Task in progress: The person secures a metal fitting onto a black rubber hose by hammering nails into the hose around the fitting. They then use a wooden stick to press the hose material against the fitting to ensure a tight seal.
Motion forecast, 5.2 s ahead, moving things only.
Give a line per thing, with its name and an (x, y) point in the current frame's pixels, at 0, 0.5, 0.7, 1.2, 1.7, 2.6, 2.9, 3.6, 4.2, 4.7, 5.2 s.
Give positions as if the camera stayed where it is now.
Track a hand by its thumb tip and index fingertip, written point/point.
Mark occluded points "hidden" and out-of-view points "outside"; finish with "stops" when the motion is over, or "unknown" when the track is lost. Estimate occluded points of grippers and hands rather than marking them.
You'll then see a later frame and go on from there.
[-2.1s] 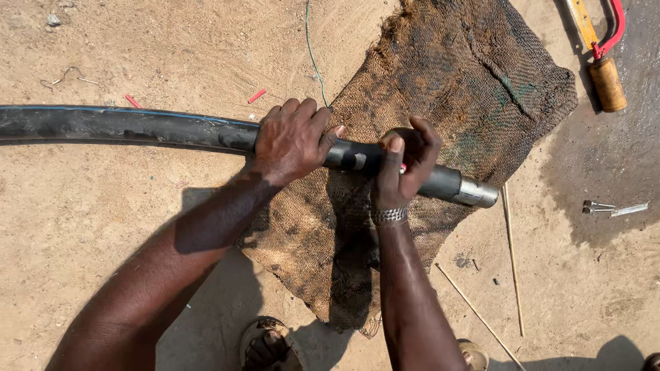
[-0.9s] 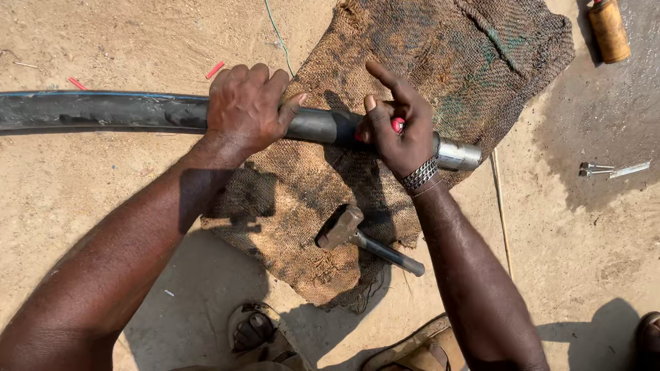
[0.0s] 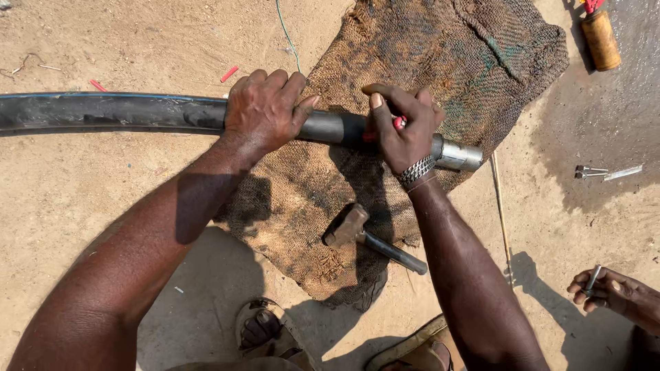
red-handled screwdriver: (386, 128) (392, 180) (433, 225) (328, 180) (371, 100) (402, 160) (396, 169) (399, 174) (393, 180) (392, 180) (393, 174)
small sledge hammer: (366, 238) (366, 238) (366, 238) (366, 238) (361, 226) (355, 233) (400, 265) (504, 328) (427, 226) (425, 229) (415, 247)
left hand: (314, 109)/(294, 95) (309, 105)/(290, 93) (316, 116)/(301, 98) (344, 168)/(345, 165) (386, 104)/(380, 91) (412, 171)/(405, 161) (421, 174)/(409, 172) (422, 178)/(396, 173) (417, 182)/(390, 175) (415, 183)/(395, 181) (415, 182)/(396, 172)
right hand: (359, 103)/(352, 98) (395, 148)/(377, 158) (418, 196)/(415, 197) (374, 218)/(384, 196) (349, 217)/(369, 198) (356, 240)/(363, 218) (392, 264)/(389, 248) (464, 269)/(454, 250) (424, 240)/(422, 238) (423, 248)/(420, 240) (397, 245)/(400, 232)

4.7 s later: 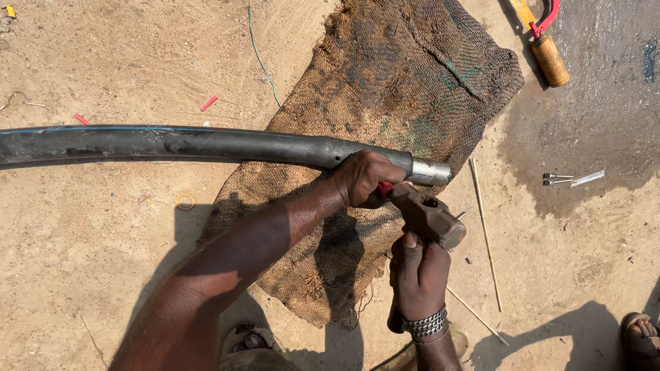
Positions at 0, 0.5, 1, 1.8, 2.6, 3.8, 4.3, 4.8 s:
black hose with metal fitting: (206, 143) (206, 143) (216, 136) (221, 144) (219, 146) (205, 124) (224, 127) (219, 128)
red-handled screwdriver: (385, 188) (385, 182) (392, 178) (390, 144) (401, 184) (395, 166) (373, 207) (373, 215)
small sledge hammer: (420, 232) (411, 253) (357, 266) stops
left hand: (406, 190)/(387, 190) (406, 189)/(387, 182) (282, 115)/(268, 107) (272, 109)/(260, 119) (270, 115)/(257, 127) (276, 116)/(252, 117) (278, 130)/(254, 126) (278, 135)/(261, 130)
right hand: (420, 250)/(415, 244) (392, 252)/(394, 239) (397, 209)/(422, 197) (405, 115)/(396, 100) (403, 172)/(401, 160) (384, 139)/(377, 133) (372, 158)/(371, 154) (361, 179)/(358, 186)

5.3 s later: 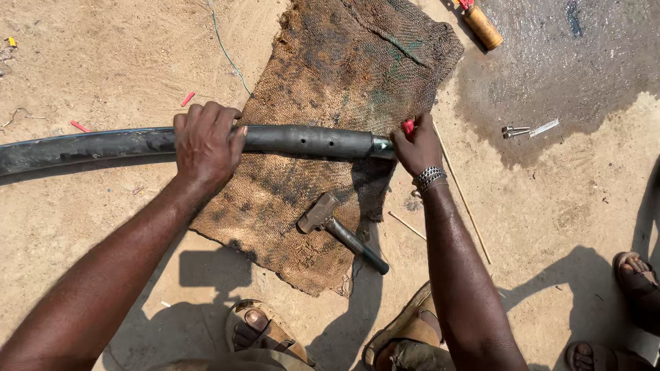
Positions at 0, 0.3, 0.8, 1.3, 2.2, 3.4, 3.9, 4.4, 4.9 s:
red-handled screwdriver: (408, 128) (449, 147) (441, 194) stops
small sledge hammer: (335, 228) (335, 228) (331, 221) (313, 234) (331, 222) (320, 191) (333, 183) (351, 191) (323, 194)
silver hex-head bolt: (430, 181) (430, 181) (406, 170) (369, 162) (281, 140) hidden (292, 165) (285, 167) (277, 161)
left hand: (248, 132)/(239, 120) (267, 139)/(253, 151) (314, 195)/(305, 204) (288, 202)/(295, 205) (292, 143)/(296, 136) (302, 150)/(316, 151) (295, 146)/(310, 150) (292, 153)/(306, 155) (296, 158)/(299, 143)
right hand: (397, 131)/(415, 125) (444, 159)/(455, 144) (404, 173)/(405, 167) (284, 206)/(294, 194) (329, 230)/(343, 213) (317, 201)/(323, 183) (330, 192)/(331, 186) (339, 197)/(339, 178) (322, 193)/(326, 180)

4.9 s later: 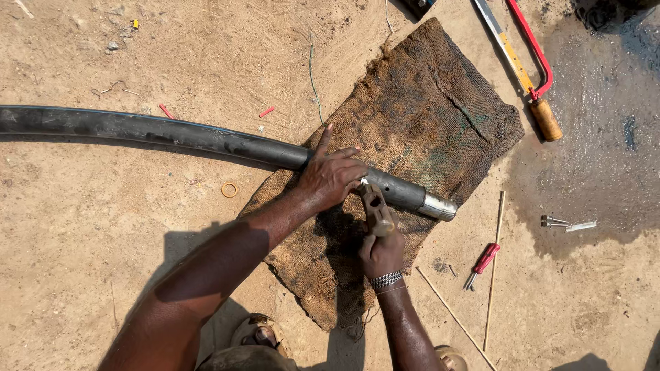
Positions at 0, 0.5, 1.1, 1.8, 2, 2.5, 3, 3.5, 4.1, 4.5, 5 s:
black hose with metal fitting: (247, 147) (254, 149) (256, 148) (255, 144) (257, 145) (256, 140) (256, 140) (256, 138) (261, 140) stops
small sledge hammer: (379, 224) (391, 222) (394, 224) (361, 211) (356, 231) (358, 221) (362, 237) (385, 205) (388, 201) (381, 202) (361, 239)
left hand: (359, 184)/(367, 172) (346, 190)/(345, 160) (344, 190)/(342, 158) (341, 187)/(344, 156) (341, 187)/(344, 156) (342, 184)/(345, 152) (342, 184)/(344, 152) (342, 182)/(345, 150) (346, 182)/(348, 139) (346, 183)/(348, 140) (343, 185)/(346, 134)
right hand: (376, 223)/(381, 212) (394, 217)/(375, 213) (395, 224)/(378, 221) (358, 224)/(374, 209) (358, 231)/(369, 213) (374, 232)/(370, 213) (358, 236)/(370, 219) (409, 207)/(382, 206) (383, 205)/(387, 197) (376, 211)/(378, 206) (358, 243)/(370, 233)

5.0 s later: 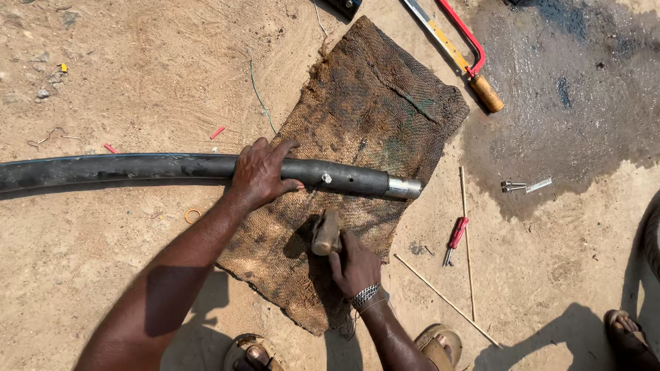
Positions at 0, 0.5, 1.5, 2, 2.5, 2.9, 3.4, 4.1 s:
black hose with metal fitting: (214, 166) (189, 173) stops
small sledge hammer: (333, 239) (328, 258) (328, 258) (328, 258) (328, 258) (303, 253) (300, 253) (362, 197)
silver hex-head bolt: hidden hidden (579, 282) (354, 242) (334, 172) (334, 156) (334, 171) (339, 178)
left hand: (304, 192)/(294, 142) (333, 178)/(336, 154) (346, 248)/(354, 235) (340, 262)/(355, 222) (334, 186)/(333, 178) (336, 165)/(337, 156) (327, 173)/(336, 169) (331, 179)/(344, 177)
right hand: (331, 244)/(341, 231) (418, 241)/(425, 237) (583, 299)/(578, 296) (354, 244)/(359, 234) (337, 236)/(346, 224) (307, 272)/(321, 250) (319, 264)/(320, 255) (362, 221)/(361, 207)

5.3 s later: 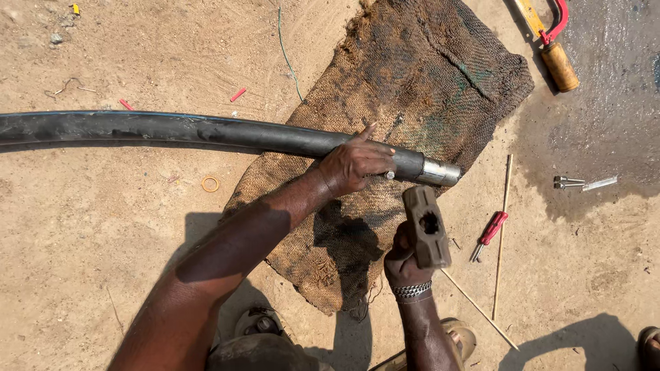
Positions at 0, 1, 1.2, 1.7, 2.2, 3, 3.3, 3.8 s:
black hose with metal fitting: (229, 132) (252, 145) (256, 164) (253, 140) (276, 146) (294, 136) (293, 137) (291, 131)
small sledge hammer: (421, 235) (384, 274) (385, 315) (385, 315) (374, 280) (494, 369) (512, 332) (518, 365)
silver hex-head bolt: (390, 174) (517, 326) stops
left hand: (376, 160)/(389, 168) (306, 157)/(299, 113) (312, 191)/(312, 135) (320, 229)/(312, 213) (291, 146)/(313, 143) (310, 131)/(326, 134) (310, 132)/(325, 135) (309, 126)/(332, 127)
right hand: (413, 222)/(409, 207) (376, 260)/(389, 247) (414, 231)/(424, 207) (443, 229)/(445, 189) (388, 283)/(400, 261) (489, 334)/(462, 304) (532, 298)/(489, 274) (495, 311)/(485, 280)

